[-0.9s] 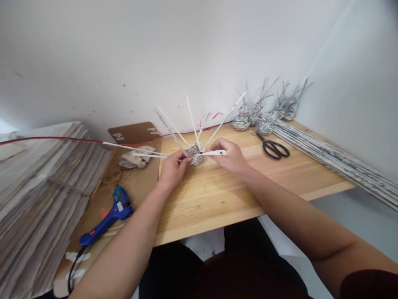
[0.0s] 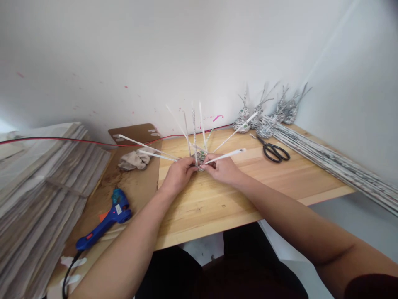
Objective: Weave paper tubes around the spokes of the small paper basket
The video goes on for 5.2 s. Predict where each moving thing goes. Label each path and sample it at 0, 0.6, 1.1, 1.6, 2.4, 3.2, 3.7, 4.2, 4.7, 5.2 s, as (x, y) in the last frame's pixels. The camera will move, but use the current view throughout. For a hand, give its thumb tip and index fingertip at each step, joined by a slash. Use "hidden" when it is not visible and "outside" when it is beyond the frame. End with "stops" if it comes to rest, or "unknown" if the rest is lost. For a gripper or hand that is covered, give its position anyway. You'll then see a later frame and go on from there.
left hand: (196, 167)/(200, 166) (190, 162)/(193, 162) (191, 163)/(194, 162) (191, 165)/(194, 164) (190, 164)/(194, 164) (195, 167)/(200, 167) (197, 166)/(200, 165) (196, 165)/(198, 166) stops
right hand: (202, 166)/(205, 168) (207, 161)/(205, 154) (201, 164)/(208, 163) (200, 173)/(202, 167) (211, 162)/(199, 164) (202, 167)/(203, 167) (202, 167)/(202, 170) stops

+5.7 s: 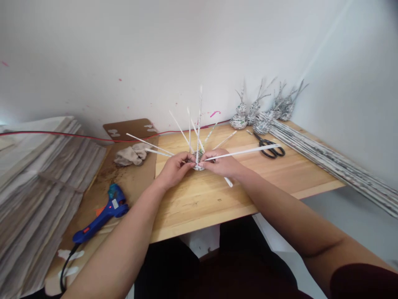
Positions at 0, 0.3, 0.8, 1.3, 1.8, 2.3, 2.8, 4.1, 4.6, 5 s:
small woven paper basket with spokes: (198, 161) (197, 162) (198, 162) (198, 159) (195, 152) (197, 157) (196, 157) (189, 149) stops
left hand: (194, 163)/(195, 164) (196, 167)/(195, 168) (197, 167)/(195, 166) (194, 162)/(192, 163) (191, 157)/(189, 160) (193, 161)/(193, 162) (192, 159)/(190, 161) (184, 152)/(182, 154) stops
right hand: (199, 164)/(201, 166) (199, 168)/(201, 170) (201, 166)/(201, 168) (204, 153)/(203, 154) (210, 144)/(209, 146) (202, 164)/(203, 162) (201, 158)/(201, 155) unknown

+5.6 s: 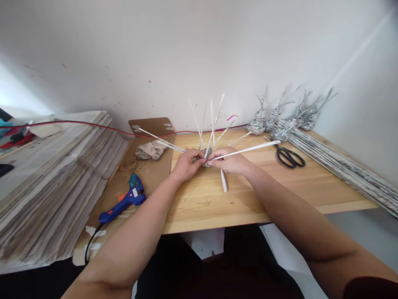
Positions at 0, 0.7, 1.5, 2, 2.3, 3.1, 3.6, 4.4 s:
blue hot glue gun: (128, 199) (128, 199) (128, 199) (128, 199) (128, 199) (129, 197) (127, 192) (185, 182)
left hand: (206, 160)/(205, 162) (206, 160)/(203, 163) (206, 161)/(203, 163) (205, 162)/(202, 164) (204, 162)/(203, 162) (125, 212)/(118, 204) (133, 209)/(123, 198) (194, 197)/(186, 196)

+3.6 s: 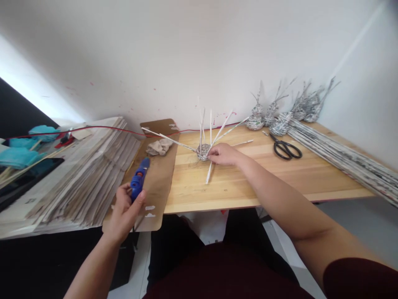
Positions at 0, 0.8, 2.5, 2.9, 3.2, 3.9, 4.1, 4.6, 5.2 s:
blue hot glue gun: (139, 179) (184, 172) (188, 165) (189, 165) (189, 167) (189, 166) (189, 167) (189, 167) (143, 166)
left hand: (143, 192)/(136, 184) (190, 183)/(185, 184) (194, 174)/(190, 174) (194, 175)/(190, 176) (194, 175)/(190, 176) (193, 176)/(189, 177) (193, 176)/(189, 178) (193, 176)/(189, 174) (142, 174)/(137, 163)

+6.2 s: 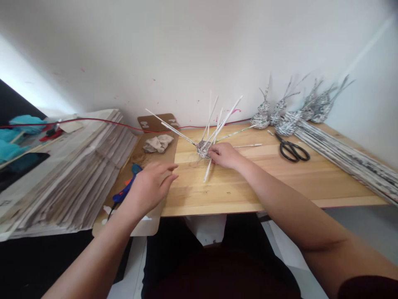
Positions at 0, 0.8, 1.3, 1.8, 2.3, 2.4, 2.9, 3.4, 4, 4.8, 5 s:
small woven paper basket with spokes: (205, 149) (205, 152) (206, 155) (206, 155) stops
left hand: (173, 175)/(174, 167) (201, 157)/(200, 155) (202, 156)/(199, 155) (203, 157)/(200, 157) (203, 158)/(201, 159) (204, 158)/(202, 159) (203, 159)/(202, 159) (203, 158)/(204, 158) (202, 159)/(203, 160) stops

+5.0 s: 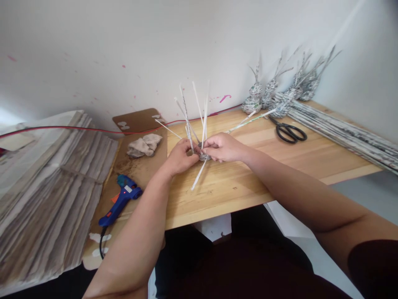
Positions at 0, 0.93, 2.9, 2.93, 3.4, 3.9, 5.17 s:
small woven paper basket with spokes: (203, 153) (203, 150) (205, 146) (205, 146) (203, 146) (201, 145) (205, 144)
left hand: (197, 156)/(199, 154) (198, 156)/(201, 149) (201, 157)/(199, 151) (201, 157)/(199, 151) (199, 154)/(196, 147) (200, 152)/(189, 133) (204, 152)/(201, 151)

